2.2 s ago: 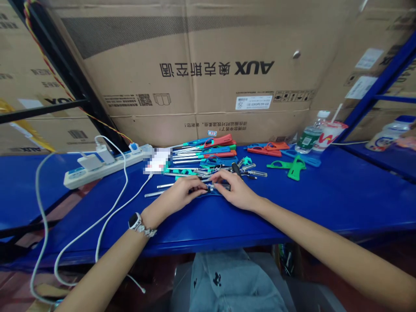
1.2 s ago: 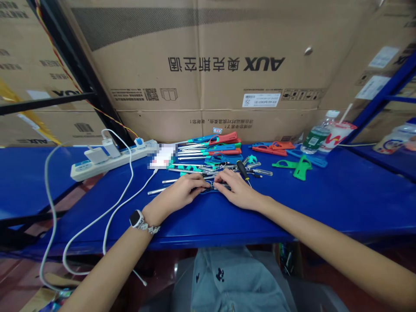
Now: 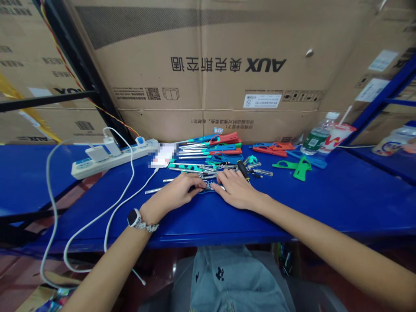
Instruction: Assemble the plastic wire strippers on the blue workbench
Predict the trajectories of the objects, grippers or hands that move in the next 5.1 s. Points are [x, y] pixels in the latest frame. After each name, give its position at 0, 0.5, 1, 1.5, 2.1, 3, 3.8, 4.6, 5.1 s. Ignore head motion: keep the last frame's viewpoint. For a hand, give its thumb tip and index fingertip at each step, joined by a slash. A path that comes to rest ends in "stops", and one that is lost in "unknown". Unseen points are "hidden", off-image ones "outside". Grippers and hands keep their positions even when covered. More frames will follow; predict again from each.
left hand: [202, 188]/[207, 190] [203, 188]/[207, 191] [203, 188]/[208, 191] [203, 187]/[207, 192] [203, 190]/[206, 191] [204, 188]/[205, 195] [203, 188]/[203, 196] [208, 200]/[211, 191] [210, 186]/[212, 176]

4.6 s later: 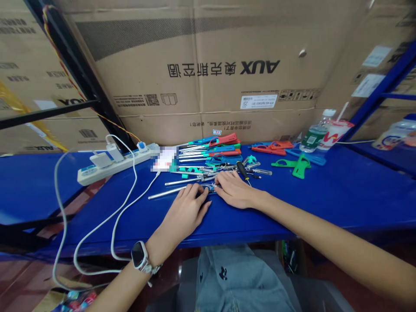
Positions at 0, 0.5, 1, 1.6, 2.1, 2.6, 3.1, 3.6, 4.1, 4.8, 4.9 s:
left hand: [209, 201]/[211, 192] [210, 187]/[212, 178] [211, 182]/[212, 182] [213, 194]/[214, 184] [214, 194]/[217, 184] [214, 192]/[219, 180] [209, 188]/[210, 182] [204, 185]/[208, 187] stops
right hand: [214, 186]/[217, 188] [217, 187]/[220, 187] [216, 182]/[217, 181] [221, 182]/[220, 185] [223, 188]/[218, 184] [229, 188]/[218, 183] [231, 189]/[221, 181] [215, 184]/[212, 184] stops

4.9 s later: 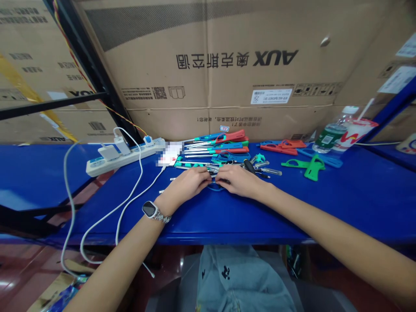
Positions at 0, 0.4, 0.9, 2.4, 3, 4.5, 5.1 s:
blue handle half with metal rod and mechanism: [214, 185] [215, 185] [216, 185] [216, 186] [228, 184] stops
blue plastic handle cover: [235, 158] [235, 158] [235, 158] [235, 158] [232, 153] [227, 179] [222, 183]
left hand: [211, 181]/[212, 183] [209, 182]/[210, 185] [205, 183]/[212, 183] [202, 185]/[211, 177] [205, 163]/[212, 163] [210, 178]/[218, 167] [199, 176]/[209, 174]
right hand: [218, 181]/[217, 185] [223, 181]/[221, 185] [222, 181]/[222, 184] [224, 182]/[223, 185] [234, 157]/[230, 153] [232, 185]/[227, 175] [227, 190]/[220, 182]

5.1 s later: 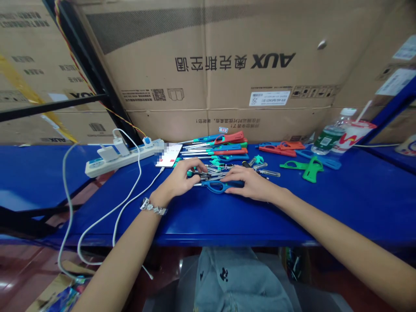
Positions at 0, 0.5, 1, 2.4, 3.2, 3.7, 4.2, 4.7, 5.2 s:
blue plastic handle cover: [220, 185] [221, 172] [229, 157] [238, 160] stops
small teal plastic trigger: hidden hidden hidden [218, 163] [216, 178] [218, 184] stops
left hand: [197, 177]/[206, 175] [205, 174]/[209, 167] [208, 161]/[212, 163] [218, 163]/[216, 165] [214, 176]/[218, 176] [214, 182]/[217, 184] [211, 182]/[215, 183] [215, 185]/[217, 186] [213, 186]/[215, 185]
right hand: [225, 192]/[217, 183] [230, 176]/[223, 170] [236, 155]/[230, 157] [218, 174]/[217, 167] [219, 176]/[216, 181] [224, 186]/[221, 187] [225, 184]/[218, 174] [224, 184]/[219, 176] [217, 189]/[217, 183]

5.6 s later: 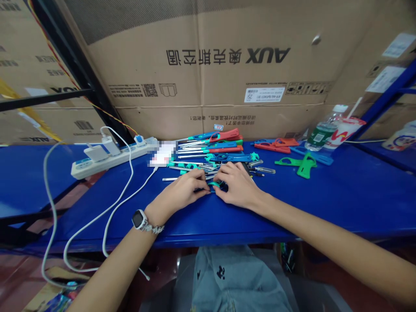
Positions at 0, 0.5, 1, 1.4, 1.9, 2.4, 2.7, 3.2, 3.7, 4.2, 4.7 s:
blue handle half with metal rod and mechanism: [212, 188] [211, 187] [211, 187] [211, 187] [211, 186] [215, 184] [220, 180] [219, 180] [219, 180] [214, 183] [213, 183]
blue plastic handle cover: [234, 158] [234, 158] [234, 158] [234, 158] [234, 158] [234, 158] [231, 156] [227, 151] [224, 173] [223, 175] [219, 179]
left hand: [209, 191]/[210, 194] [210, 188]/[210, 195] [210, 188]/[209, 195] [210, 188]/[208, 195] [209, 187]/[206, 194] [214, 192]/[216, 176] [216, 187]/[215, 179] [210, 172]/[209, 157] [211, 175]/[212, 168] [213, 184]/[212, 172] [209, 188]/[209, 178]
right hand: [214, 185]/[215, 185] [213, 183]/[215, 187] [214, 182]/[215, 184] [214, 182]/[215, 185] [213, 185]/[215, 186] [219, 186]/[213, 175] [230, 162]/[227, 155] [230, 157]/[221, 153] [225, 180]/[219, 169] [223, 182]/[217, 171] [224, 184]/[218, 175]

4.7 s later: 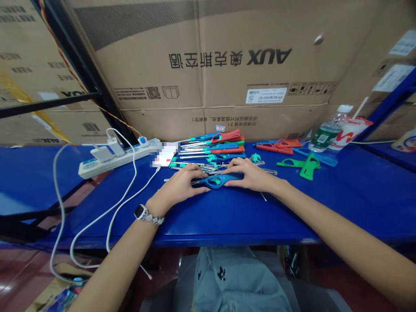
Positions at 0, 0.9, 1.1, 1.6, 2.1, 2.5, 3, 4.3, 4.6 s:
left hand: [209, 189]/[210, 178] [215, 191]/[208, 181] [215, 190]/[208, 182] [215, 190]/[210, 182] [216, 191]/[210, 180] [217, 191]/[211, 181] [217, 192]/[211, 182] [221, 191]/[215, 180] [219, 189]/[216, 180]
right hand: [225, 185]/[219, 175] [222, 188]/[221, 180] [222, 188]/[220, 180] [223, 187]/[219, 179] [223, 187]/[218, 180] [223, 188]/[219, 182] [222, 187]/[219, 181] [227, 188]/[226, 181] [227, 188]/[226, 182]

